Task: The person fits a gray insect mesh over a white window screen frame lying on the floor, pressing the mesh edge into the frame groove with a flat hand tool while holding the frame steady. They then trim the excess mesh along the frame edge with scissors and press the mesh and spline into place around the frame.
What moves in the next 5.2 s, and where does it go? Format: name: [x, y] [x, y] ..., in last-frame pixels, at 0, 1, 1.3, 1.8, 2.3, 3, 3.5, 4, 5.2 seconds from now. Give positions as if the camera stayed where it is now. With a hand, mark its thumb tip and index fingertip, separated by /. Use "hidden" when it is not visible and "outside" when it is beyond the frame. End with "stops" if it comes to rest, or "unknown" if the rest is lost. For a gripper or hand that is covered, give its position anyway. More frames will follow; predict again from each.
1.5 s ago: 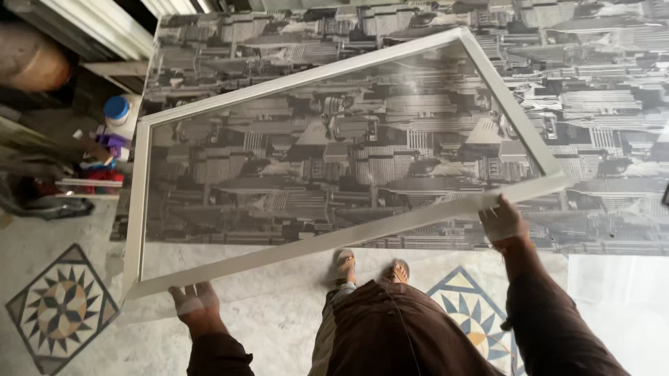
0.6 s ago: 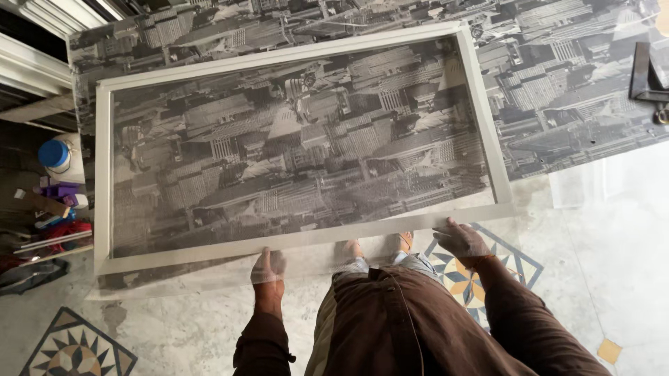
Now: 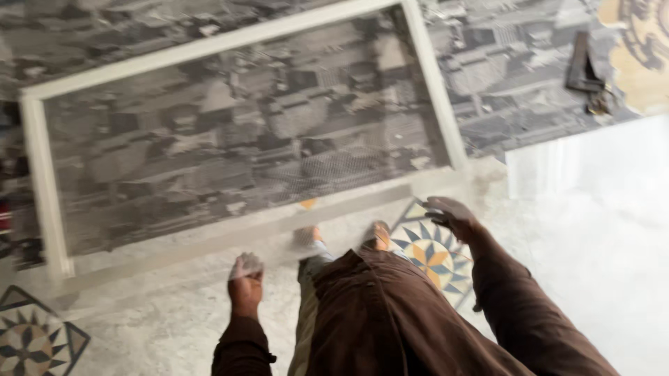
metal try square: [579, 69] [580, 75] [589, 80] [583, 77] stops
brass-handled scissors: [598, 96] [597, 103] [590, 107] [575, 105] stops
left hand: [238, 255]/[244, 248] [323, 333]/[318, 335] [322, 324]/[316, 323] [315, 273]/[314, 268] [353, 308]/[346, 309] [418, 32]/[401, 25] [405, 27]/[397, 33] [395, 28]/[388, 36] [404, 49]/[392, 54]
right hand: [437, 208]/[427, 196] [580, 119]/[593, 130] [567, 122]/[578, 112] [457, 161]/[455, 149] [454, 172]/[451, 169] [429, 33]/[427, 3] [417, 55]/[413, 21] stops

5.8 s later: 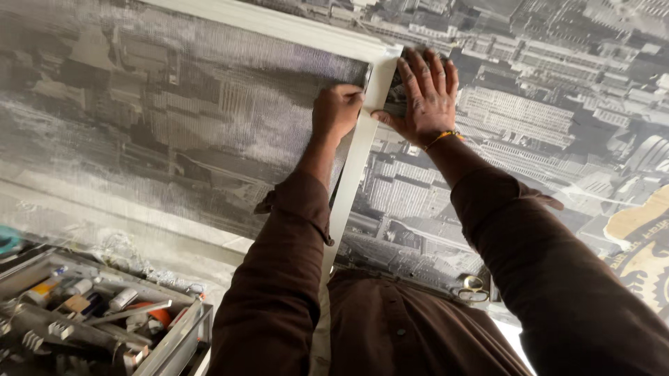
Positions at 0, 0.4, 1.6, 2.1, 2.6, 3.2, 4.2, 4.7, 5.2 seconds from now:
left hand: [364, 93]/[362, 91] [361, 120]/[351, 110] [355, 129]/[355, 124] [349, 142]/[349, 138] [347, 162]/[340, 154] [351, 156]/[348, 154] [351, 182]/[341, 175] [347, 179]/[345, 176] [345, 187]/[345, 184]
right hand: [371, 119]/[403, 58] [370, 119]/[403, 58] [369, 117]/[402, 57] [370, 117]/[402, 58] [376, 112]/[394, 61] [358, 153]/[352, 149] [359, 157]/[353, 151] [351, 178]/[349, 172] [354, 173]/[350, 169]

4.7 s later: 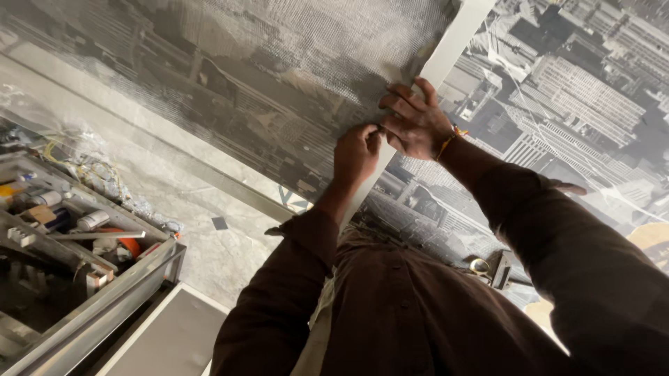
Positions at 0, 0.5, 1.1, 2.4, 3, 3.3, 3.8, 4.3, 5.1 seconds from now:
left hand: [381, 134]/[378, 131] [375, 143]/[374, 141] [375, 156]/[368, 149] [369, 178]/[358, 166] [358, 173]/[359, 170] [362, 189]/[352, 180] [351, 185]/[352, 182] [349, 206]/[342, 198] [344, 219]/[335, 207]
right hand: [385, 134]/[386, 126] [390, 129]/[388, 123] [382, 146]/[379, 138] [380, 151]/[375, 142] [368, 172]/[367, 166] [368, 173]/[366, 165] [362, 184]/[358, 180] [360, 194]/[357, 187] [353, 204]/[351, 197]

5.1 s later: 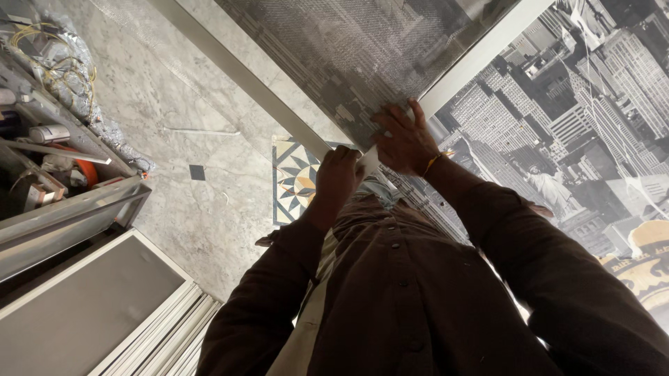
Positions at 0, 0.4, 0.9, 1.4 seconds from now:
left hand: [362, 168]/[357, 153] [357, 159]/[358, 155] [350, 164]/[350, 160] [343, 161]/[340, 158]

